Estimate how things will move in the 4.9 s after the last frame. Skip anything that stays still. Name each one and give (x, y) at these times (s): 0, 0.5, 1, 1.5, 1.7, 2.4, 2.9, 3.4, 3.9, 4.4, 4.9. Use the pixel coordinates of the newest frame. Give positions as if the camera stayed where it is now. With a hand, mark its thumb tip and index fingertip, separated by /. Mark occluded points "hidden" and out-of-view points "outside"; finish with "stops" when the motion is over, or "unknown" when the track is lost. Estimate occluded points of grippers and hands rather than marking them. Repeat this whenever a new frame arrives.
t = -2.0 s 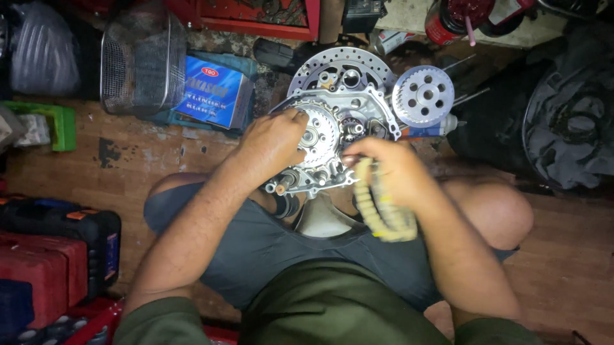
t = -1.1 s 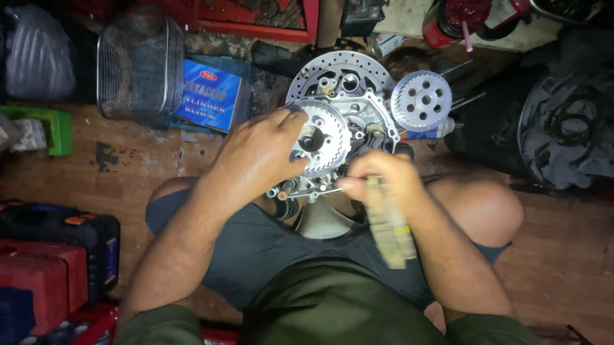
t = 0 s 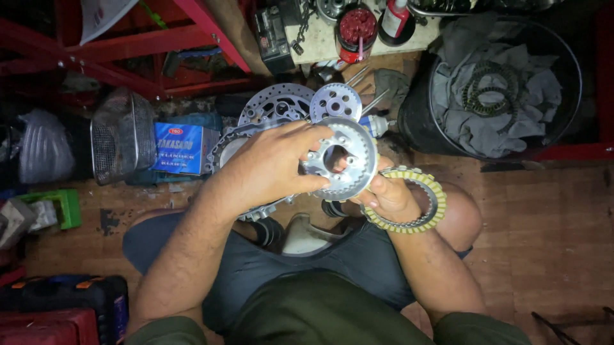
silver clutch pressure plate with posts: (337, 158) (449, 122) (441, 117) (428, 117) (409, 118) (399, 116) (398, 118) (441, 96) (390, 79) (372, 89) (377, 91)
silver splined clutch hub with holes: (336, 104) (337, 106) (336, 105) (326, 77) (315, 78) (371, 111) (367, 109) (333, 90) (325, 104) (319, 106) (332, 116)
stack of clutch plates: (404, 199) (476, 193) (471, 189) (465, 188) (452, 187) (426, 187) (426, 188) (462, 182) (414, 148) (403, 152) (410, 154)
left hand: (322, 181)/(332, 131) (333, 97)/(320, 84) (340, 112)/(323, 93) (334, 81)/(325, 71) (316, 97)/(309, 77) (380, 151)/(364, 130) (374, 141)/(362, 125) (320, 60)/(326, 67) (322, 72)/(322, 81) (305, 73)/(309, 85) (329, 78)/(321, 88)
right hand: (375, 180)/(343, 168) (452, 156)/(413, 134) (465, 150)/(428, 121) (463, 147)/(427, 117) (441, 148)/(407, 120) (397, 147)/(380, 123) (398, 149)/(380, 125) (464, 130)/(449, 96) (406, 99)/(399, 91) (385, 111)/(383, 109) (395, 112)/(394, 110)

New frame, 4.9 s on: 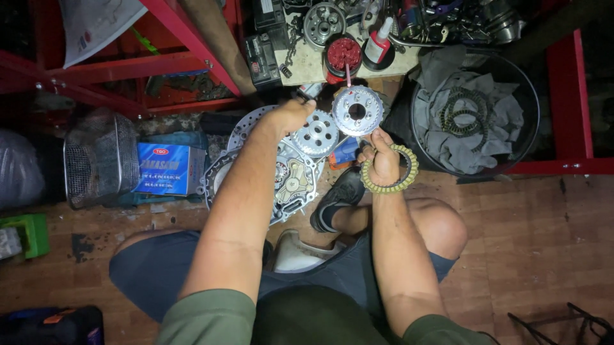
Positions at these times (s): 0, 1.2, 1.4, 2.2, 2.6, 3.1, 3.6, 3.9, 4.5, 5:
silver splined clutch hub with holes: (315, 133) (300, 143) (309, 157) (308, 173) (299, 170) stops
stack of clutch plates: (390, 169) (388, 206) (376, 216) (373, 216) (326, 210) (277, 219) (256, 224) (261, 181) (229, 180) (228, 187)
yellow clutch friction ring: hidden hidden hidden hidden hidden hidden (253, 212) (154, 174) (177, 171) (205, 179)
left hand: (312, 99)/(303, 107) (300, 123)/(298, 122) (311, 143)/(311, 136) (304, 150)/(309, 126) (305, 246)/(316, 221) (251, 235)/(253, 226) (206, 233)/(211, 227) (147, 200)/(151, 195) (154, 200)/(154, 184) (178, 197)/(188, 185)
right hand: (374, 129)/(373, 128) (370, 159)/(364, 161) (350, 172)/(344, 168) (357, 171)/(358, 162) (315, 159)/(338, 136) (298, 205)/(298, 182) (294, 212)/(297, 193) (269, 169)/(275, 158) (240, 179)/(249, 160) (239, 185)/(249, 153)

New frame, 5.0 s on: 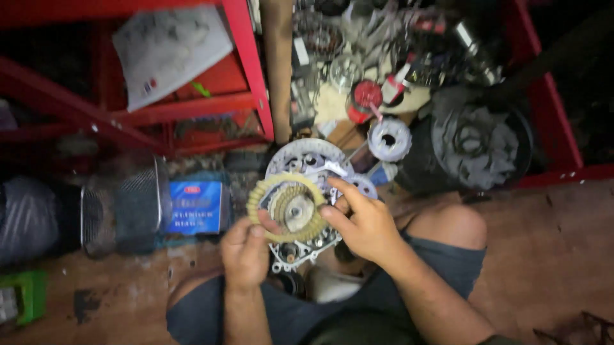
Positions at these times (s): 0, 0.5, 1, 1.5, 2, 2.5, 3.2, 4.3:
yellow clutch friction ring: (287, 208) (326, 180) (284, 178) (291, 176) (294, 167) (278, 151) stops
black assembly lube bottle with red label: hidden outside outside (405, 30) (392, 110) (304, 95) (266, 103) (282, 92)
left hand: (260, 227)/(265, 216) (319, 231)/(291, 164) (289, 218)/(236, 167) (299, 217)/(252, 167) (301, 204)/(260, 159) (291, 188)/(247, 144) stops
right hand: (326, 210)/(328, 181) (347, 163)/(333, 159) outside outside (409, 131)/(423, 103) (333, 97)/(342, 64) (283, 106)/(310, 86) (295, 94)/(325, 82)

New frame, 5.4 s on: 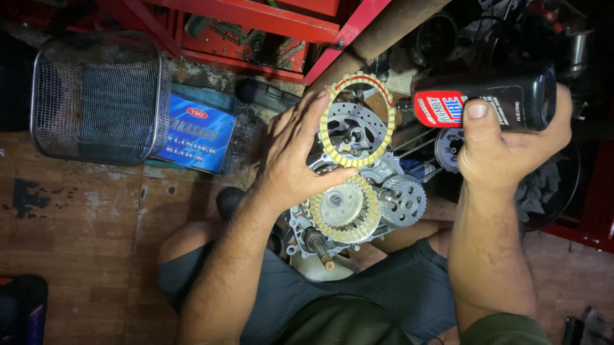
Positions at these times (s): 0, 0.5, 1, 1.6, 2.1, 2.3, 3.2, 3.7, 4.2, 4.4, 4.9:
yellow clutch friction ring: (357, 121) (356, 117) (353, 115) (354, 114) (356, 117) (358, 118) (365, 127) (370, 131) (371, 134) (371, 133) (497, 192)
black assembly lube bottle with red label: (478, 99) (475, 118) (464, 136) (451, 152) (434, 156) (430, 155) (423, 126) (440, 97) (495, 92) (553, 101) (563, 193)
left hand: (354, 170)/(324, 97) (353, 166)/(322, 95) (352, 165)/(320, 93) (352, 164)/(321, 92) (357, 168)/(324, 93) (359, 169)/(328, 94) (363, 176)/(338, 102) (365, 181)/(342, 106) (364, 184)/(335, 104) (362, 188)/(338, 108) (473, 240)/(501, 230)
right hand: (476, 98)/(516, 85) (471, 117)/(505, 111) (463, 139)/(498, 125) (447, 156)/(481, 138) (433, 163)/(469, 141) (427, 164)/(464, 142) (418, 135)/(459, 107) (436, 102)/(478, 86) (496, 97)/(538, 79) (597, 119)/(563, 87) (587, 211)/(569, 188)

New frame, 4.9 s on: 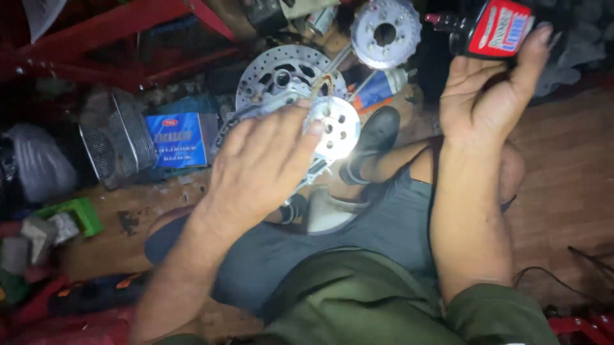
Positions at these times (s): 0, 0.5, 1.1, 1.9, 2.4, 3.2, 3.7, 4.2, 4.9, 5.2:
yellow clutch friction ring: (324, 81) (334, 133) (326, 130) stops
black assembly lube bottle with red label: (508, 29) (543, 47) (549, 36) (524, 50) (376, 83) (337, 76) (351, 71) (367, 70) (382, 77) (385, 81)
left hand: (316, 147)/(314, 124) (354, 180)/(376, 151) (308, 157)/(368, 135) (367, 208)/(372, 178) (325, 181)/(331, 174) (314, 180)/(318, 170) (316, 179)/(320, 171) (317, 180)/(323, 171) (317, 184)/(325, 172) (319, 185)/(325, 172)
right hand: (543, 39)/(525, 15) (598, 56)/(588, 23) (583, 60)/(561, 40) (570, 59)/(550, 22) (373, 82)/(403, 61) (325, 86)/(357, 58) (339, 77)/(375, 54) (355, 74)/(391, 54) (370, 80)/(406, 62) (371, 85)/(408, 63)

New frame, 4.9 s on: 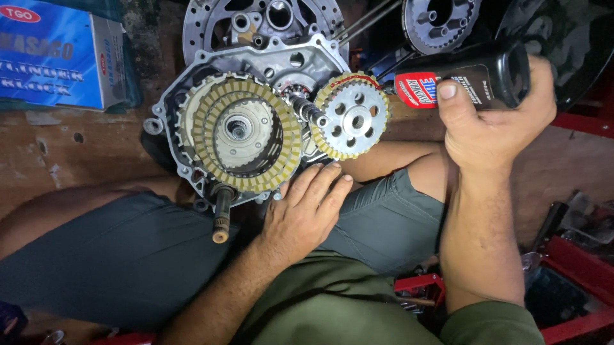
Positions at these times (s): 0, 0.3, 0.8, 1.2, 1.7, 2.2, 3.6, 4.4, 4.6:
black assembly lube bottle with red label: (459, 80) (462, 87) (462, 100) (460, 111) (461, 125) (454, 140) (429, 161) (430, 150) (420, 150)
left hand: (334, 191)/(348, 178) (335, 192)/(347, 178) (335, 194)/(347, 179) (336, 196)/(347, 181) (334, 200)/(347, 185) (332, 201)/(346, 187) (334, 212)/(340, 199) (330, 213)/(336, 207) (330, 214)/(336, 207)
right hand: (446, 80)/(495, 72) (448, 87)/(497, 75) (449, 100)/(498, 88) (448, 113)/(493, 106) (451, 128)/(497, 117) (444, 140)/(489, 133) (418, 168)/(474, 144) (426, 152)/(487, 141) (417, 157)/(476, 141)

